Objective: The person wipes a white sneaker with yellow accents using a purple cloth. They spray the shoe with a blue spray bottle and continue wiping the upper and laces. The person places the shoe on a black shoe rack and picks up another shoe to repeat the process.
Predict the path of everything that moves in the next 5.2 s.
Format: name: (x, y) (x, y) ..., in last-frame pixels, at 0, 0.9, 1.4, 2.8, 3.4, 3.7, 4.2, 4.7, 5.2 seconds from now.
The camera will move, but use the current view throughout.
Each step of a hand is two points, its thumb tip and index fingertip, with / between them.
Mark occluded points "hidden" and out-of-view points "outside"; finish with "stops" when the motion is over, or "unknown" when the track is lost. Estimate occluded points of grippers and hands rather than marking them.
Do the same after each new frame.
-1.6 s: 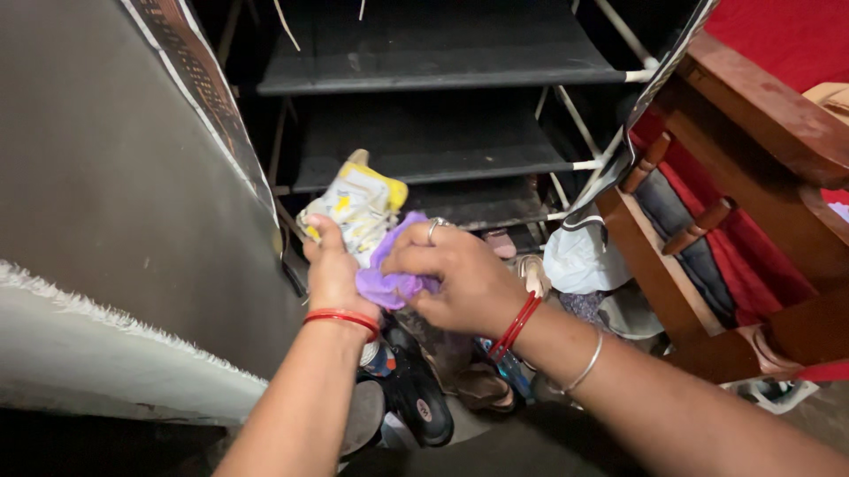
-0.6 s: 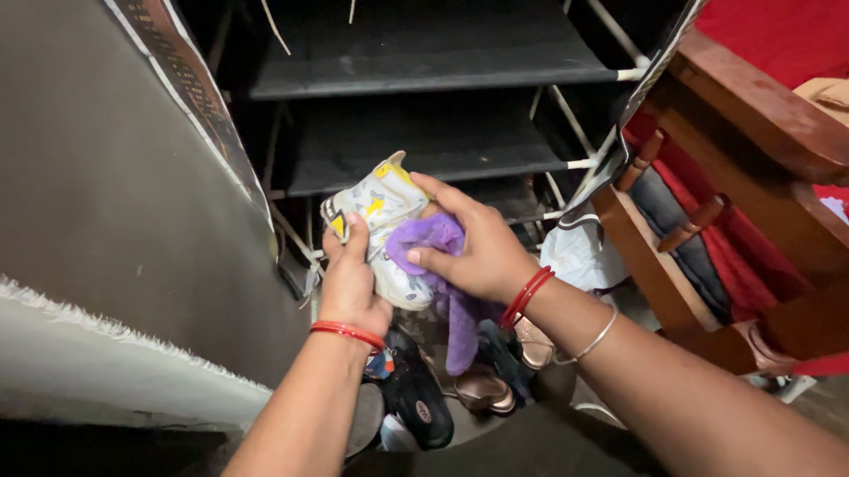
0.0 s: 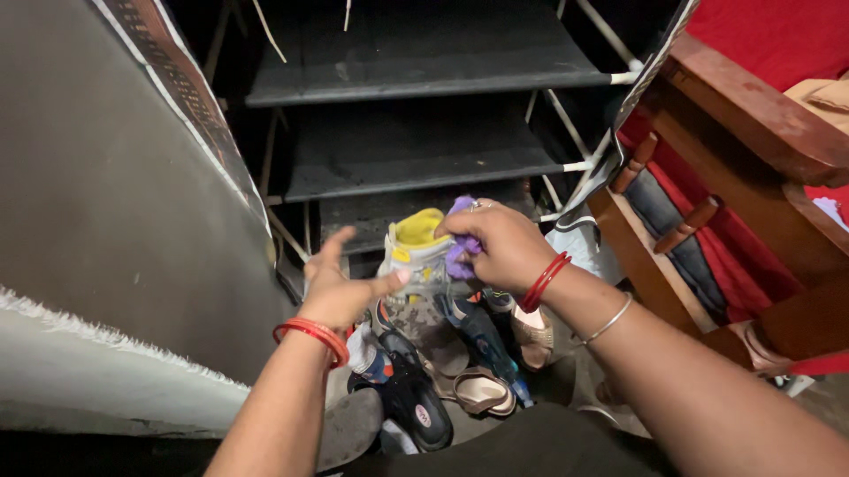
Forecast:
white and yellow sneaker: (419, 252) (396, 240) (391, 238) (378, 235) (385, 238) (394, 236) (397, 234) (396, 234) (383, 235)
purple cloth: (463, 241) (439, 230) (442, 229) (408, 237) (421, 236) (441, 231) (454, 219) (441, 224) (412, 231)
left hand: (402, 279)/(344, 230) (385, 233)/(384, 234) (373, 226)/(382, 234) (375, 230)/(374, 240) (374, 230)/(385, 240) (381, 232)/(376, 234) (371, 225)/(389, 228) (374, 228)/(377, 226) (377, 233)/(377, 236)
right hand: (463, 256)/(441, 232) (449, 240)/(436, 223) (458, 248)/(439, 224) (431, 278)/(407, 253) (443, 264)/(425, 243) (459, 251)/(440, 229) (470, 239)/(454, 218) (462, 247)/(445, 224) (439, 263)/(418, 238)

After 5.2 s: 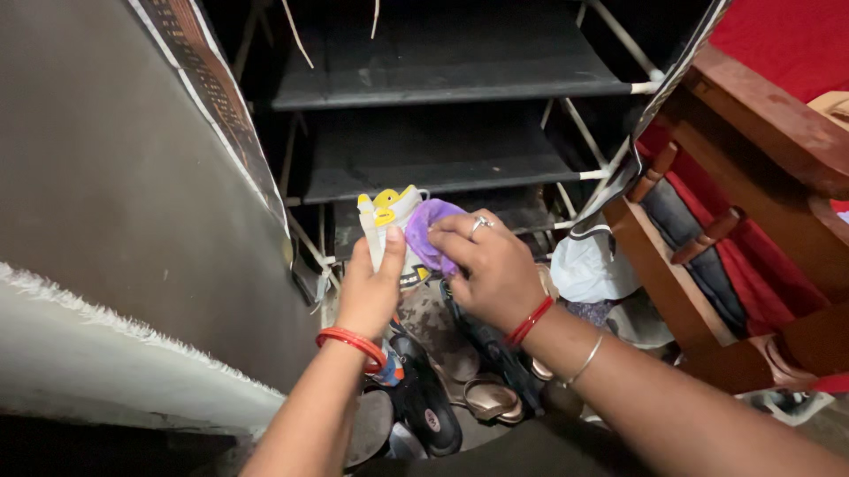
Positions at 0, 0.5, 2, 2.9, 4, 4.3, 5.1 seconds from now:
white and yellow sneaker: (401, 235) (408, 235) (399, 216) (424, 223) (420, 223) (438, 232) (417, 226)
purple cloth: (431, 232) (445, 229) (441, 225) (484, 217) (453, 226) (483, 232) (444, 232)
left hand: (395, 232)/(394, 236) (400, 231)/(398, 228) (390, 209)/(396, 223) (403, 216)/(410, 218) (418, 221)/(412, 224) (432, 237)/(425, 233) (417, 230)/(412, 237)
right hand: (457, 265)/(436, 239) (465, 249)/(446, 228) (459, 265)/(436, 240) (500, 234)/(485, 215) (475, 247)/(454, 227) (491, 228)/(481, 213) (464, 258)/(443, 234)

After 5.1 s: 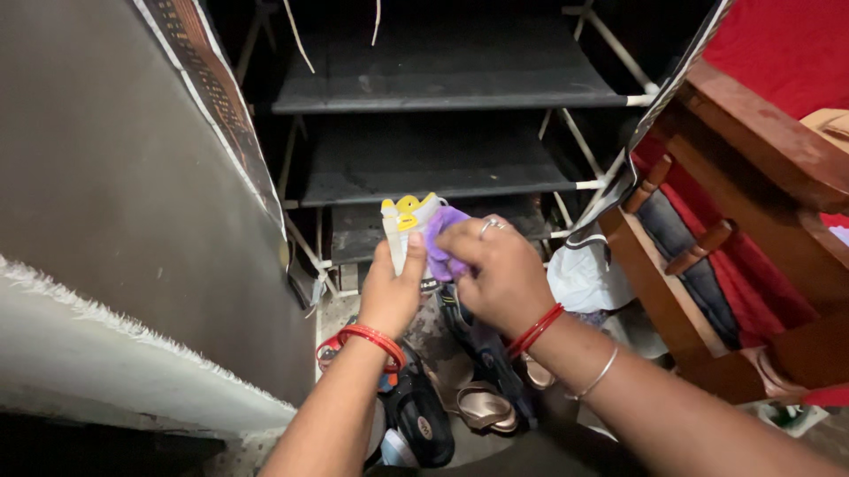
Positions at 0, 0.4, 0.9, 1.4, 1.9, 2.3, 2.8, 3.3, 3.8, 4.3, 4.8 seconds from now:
white and yellow sneaker: (417, 235) (435, 237) (433, 234) (418, 232) (416, 232) (430, 232) (424, 226) (427, 253) (421, 252) (404, 256) (401, 251)
purple cloth: (444, 240) (488, 230) (482, 226) (460, 237) (455, 252) (505, 254) (470, 259) (469, 279) (480, 282) (442, 232) (451, 232)
left hand: (417, 238)/(411, 245) (419, 238)/(414, 237) (418, 234)/(412, 233) (404, 230)/(404, 228) (399, 229)/(399, 232) (410, 229)/(412, 225) (425, 230)/(415, 227) (408, 237)/(414, 245) (398, 233)/(430, 238) (394, 248)/(388, 246) (399, 241)/(370, 244)
right hand: (463, 266)/(443, 242) (495, 242)/(485, 219) (493, 244)/(477, 219) (462, 251)/(454, 235) (449, 258)/(447, 245) (496, 230)/(495, 217) (446, 256)/(455, 187) (430, 299)/(439, 214) (448, 284)/(451, 238) (450, 274)/(438, 243) (458, 290)/(436, 263)

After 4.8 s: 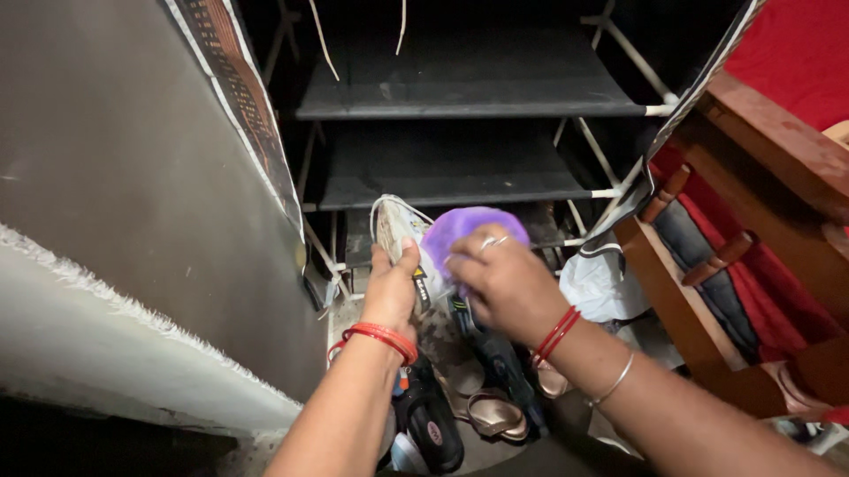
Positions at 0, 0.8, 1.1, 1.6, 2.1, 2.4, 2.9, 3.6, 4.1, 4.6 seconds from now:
white and yellow sneaker: (411, 252) (423, 271) (460, 288) (456, 296) (439, 304) (461, 298) (450, 292) (459, 292) (429, 283) (430, 286)
purple cloth: (464, 235) (446, 247) (489, 215) (472, 220) (457, 233) (484, 223) (484, 220) (493, 224) (465, 246) (460, 248)
left hand: (411, 242)/(380, 245) (409, 259)/(403, 245) (432, 253)/(450, 267) (408, 234)/(431, 258) (407, 234)/(423, 270) (430, 247)/(437, 289) (418, 241)/(429, 278) (433, 244)/(448, 266) (414, 240)/(412, 249) (420, 240)/(417, 249)
right hand: (470, 292)/(449, 265) (458, 312)/(434, 296) (491, 267)/(468, 248) (475, 271)/(459, 252) (452, 290)/(434, 275) (496, 245)/(483, 225) (484, 261)/(466, 249) (507, 243)/(486, 220) (463, 300)/(441, 287) (453, 306)/(435, 296)

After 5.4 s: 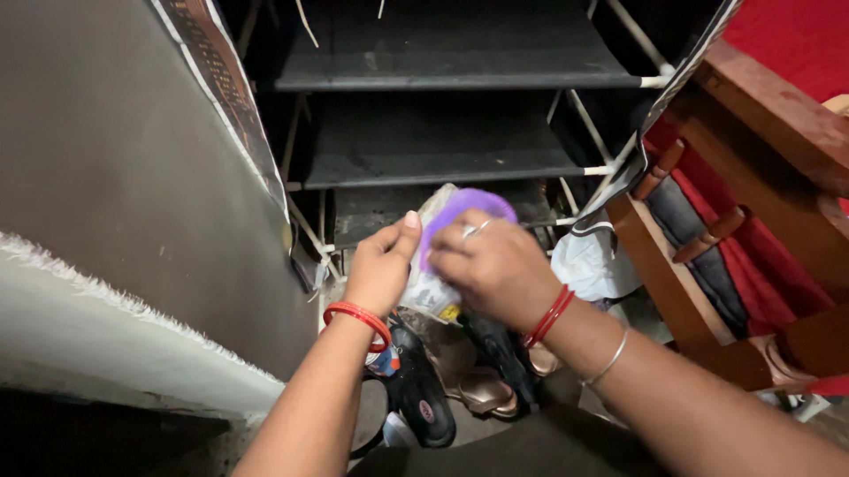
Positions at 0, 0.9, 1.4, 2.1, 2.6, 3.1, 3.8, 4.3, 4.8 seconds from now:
white and yellow sneaker: (428, 265) (454, 277) (454, 280) (458, 284) (426, 274) (421, 238) (396, 229) (404, 227) (410, 225)
purple cloth: (462, 216) (496, 198) (499, 193) (490, 201) (453, 228) (475, 214) (464, 224) (468, 218) (470, 217)
left hand: (416, 217)/(415, 221) (433, 229)/(444, 245) (423, 224)/(438, 236) (438, 230)/(439, 262) (414, 221)/(420, 235) (382, 217)/(396, 234) (359, 233)/(388, 232) (381, 219)/(398, 226) (395, 214)/(387, 222)
right hand: (453, 274)/(436, 262) (509, 223)/(489, 206) (493, 236)/(472, 220) (504, 219)/(484, 201) (448, 292)/(425, 276) (481, 260)/(460, 233) (444, 286)/(425, 264) (463, 276)/(439, 250) (458, 272)/(437, 251)

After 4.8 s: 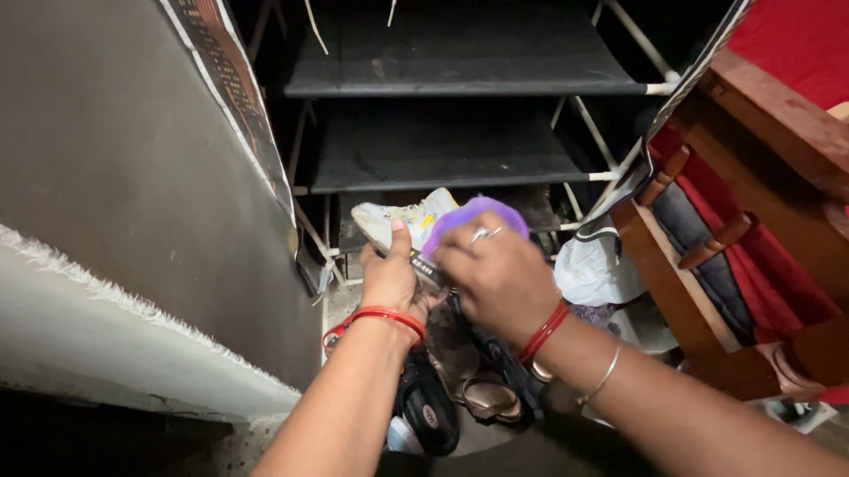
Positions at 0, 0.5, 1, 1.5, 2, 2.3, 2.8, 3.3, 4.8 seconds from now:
purple cloth: (471, 223) (491, 208) (462, 229) (445, 225) (462, 227) (455, 220) (473, 217) (474, 214) (502, 211)
left hand: (396, 220)/(387, 228) (386, 223)/(403, 226) (379, 230)/(424, 230) (363, 209)/(431, 219) (404, 207)/(438, 230) (420, 215)/(432, 220) (431, 227)/(437, 231) (422, 211)/(437, 231) (413, 220)/(425, 227)
right hand: (459, 277)/(438, 256) (475, 258)/(455, 236) (475, 256)/(453, 238) (458, 275)/(432, 255) (473, 251)/(455, 235) (466, 268)/(442, 248) (483, 248)/(463, 234) (478, 271)/(453, 244) (510, 242)/(491, 223)

